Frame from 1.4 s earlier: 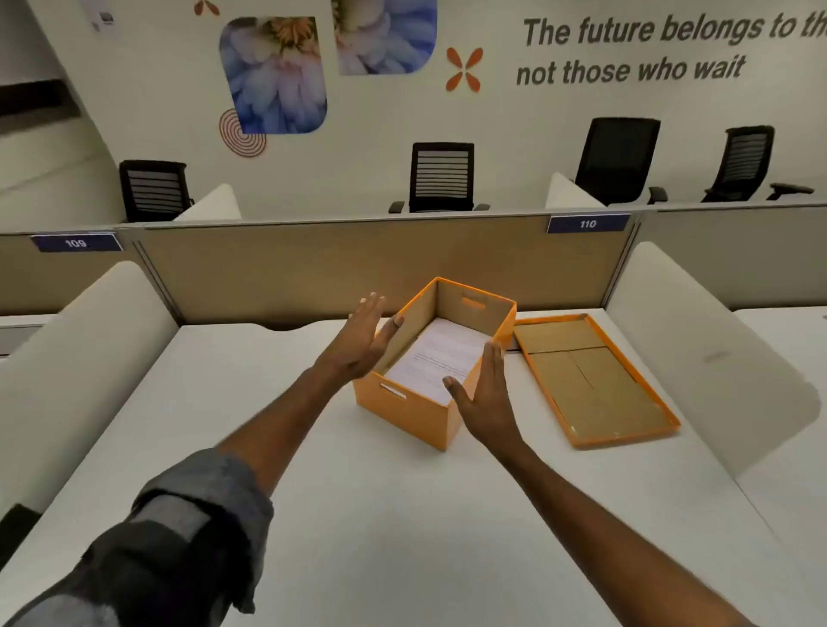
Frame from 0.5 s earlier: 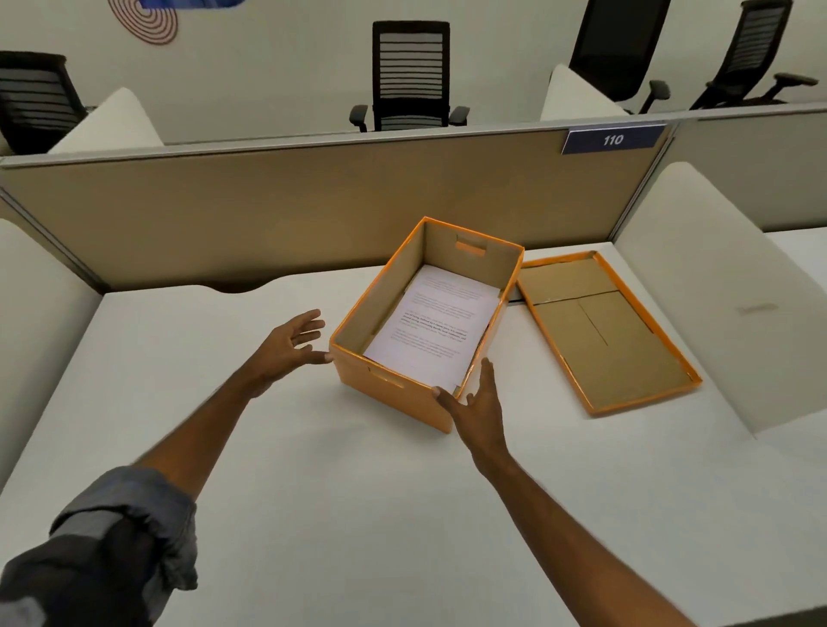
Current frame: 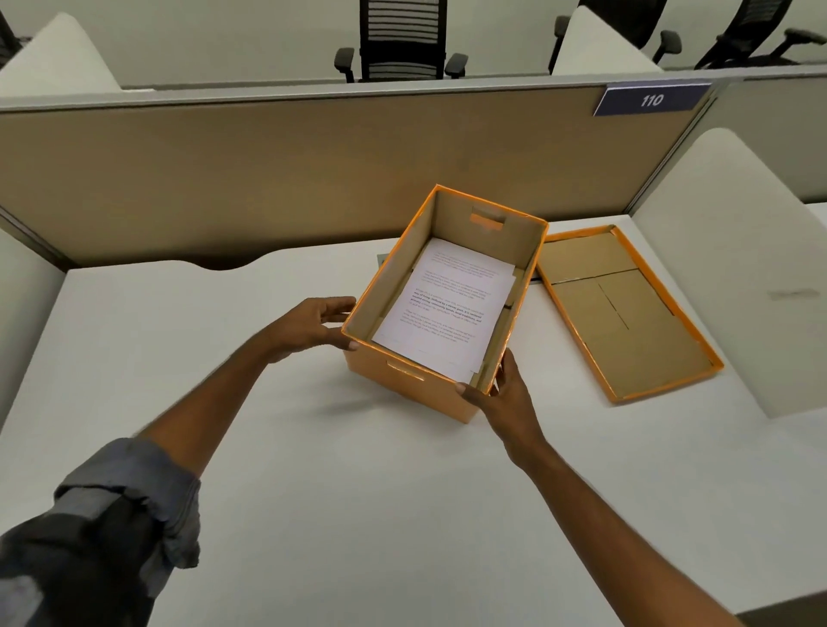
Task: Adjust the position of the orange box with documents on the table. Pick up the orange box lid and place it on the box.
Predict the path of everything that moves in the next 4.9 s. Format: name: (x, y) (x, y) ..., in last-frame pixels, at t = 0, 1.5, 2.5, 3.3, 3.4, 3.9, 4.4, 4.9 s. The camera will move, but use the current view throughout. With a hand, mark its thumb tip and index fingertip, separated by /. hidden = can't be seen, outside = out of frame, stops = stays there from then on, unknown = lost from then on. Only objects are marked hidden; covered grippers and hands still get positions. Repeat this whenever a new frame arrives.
orange box with documents: (443, 305) (430, 431) (425, 418) (390, 418) stops
left hand: (356, 346)/(356, 303) (407, 600)/(373, 533) (390, 582)/(334, 519) (700, 522)/(652, 453) (731, 511)/(677, 443) (723, 455)/(694, 400) (661, 404)/(607, 360) (636, 387)/(599, 356)
right hand: (451, 386)/(492, 340) (538, 566)/(524, 478) (529, 581)/(532, 473) (746, 512)/(765, 434) (775, 501)/(789, 426) (782, 446)/(788, 387) (712, 387)/(730, 342) (691, 381)/(707, 340)

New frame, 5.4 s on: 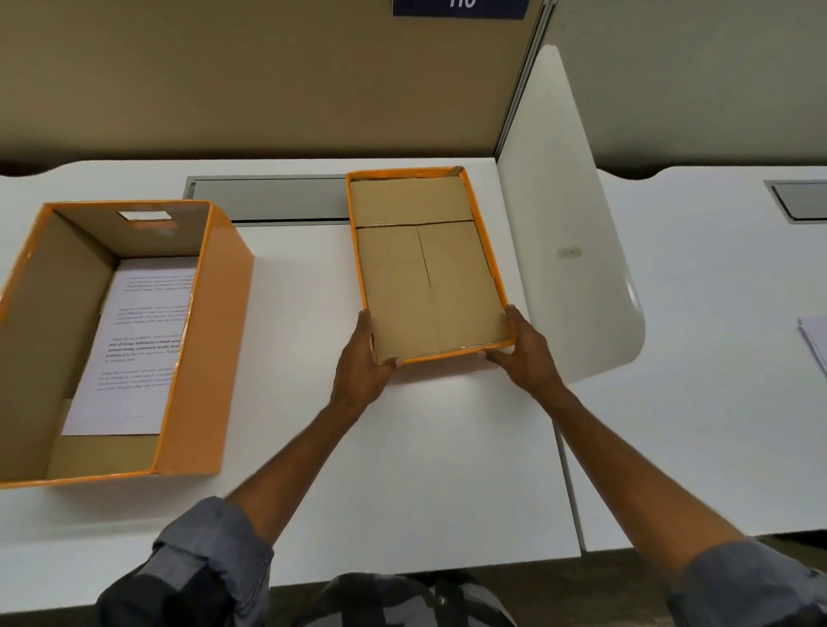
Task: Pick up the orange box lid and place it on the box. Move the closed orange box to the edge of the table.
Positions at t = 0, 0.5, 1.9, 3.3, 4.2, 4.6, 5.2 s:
orange box lid: (428, 264) (397, 308) (66, 399) (36, 351) (38, 373) (43, 364) (43, 364)
left hand: (402, 361)/(363, 307) (365, 464)/(306, 384) outside outside outside outside (74, 244)/(70, 212)
right hand: (480, 356)/(509, 311) (469, 435)/(503, 374) (187, 611)/(191, 535) (98, 449)/(120, 402) (94, 460)/(122, 419) (86, 267)/(129, 233) (135, 251)/(169, 218)

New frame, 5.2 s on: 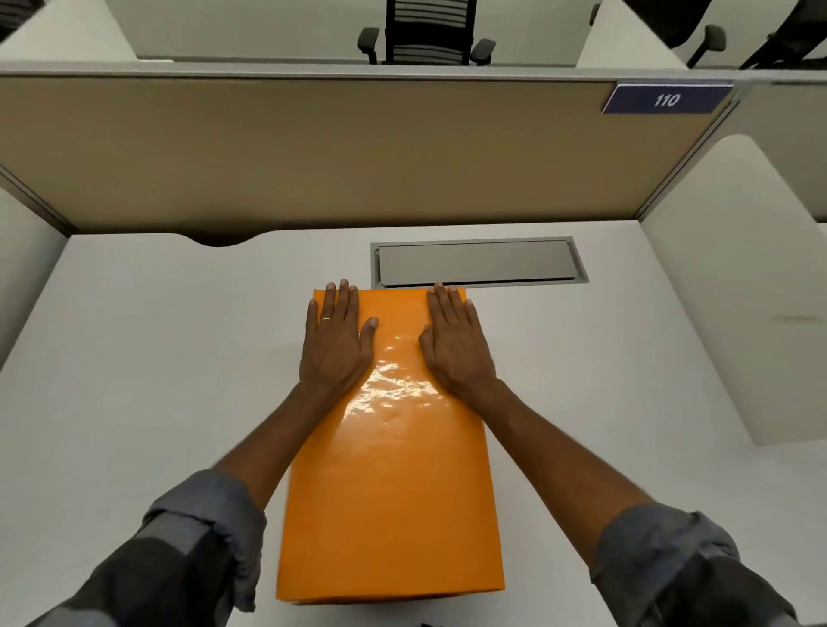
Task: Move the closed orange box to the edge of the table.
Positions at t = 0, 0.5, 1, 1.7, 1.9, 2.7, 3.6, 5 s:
orange box with documents: (392, 452) (392, 452) (392, 452) (390, 487) (392, 485) (290, 434) (48, 333) (14, 295)
orange box lid: (392, 437) (392, 437) (392, 437) (386, 459) (390, 458) (267, 401) outside outside
left hand: (373, 321)/(350, 290) (381, 473)/(367, 418) (387, 511)/(361, 444) (304, 590)/(293, 543) (309, 592)/(293, 545) (156, 561)/(137, 512) outside outside
right hand: (426, 326)/(435, 293) (418, 488)/(431, 430) (418, 510)/(436, 453) (476, 577)/(473, 544) (478, 577)/(477, 565) (370, 513)/(386, 462) (75, 352)/(83, 341) outside/(26, 305)

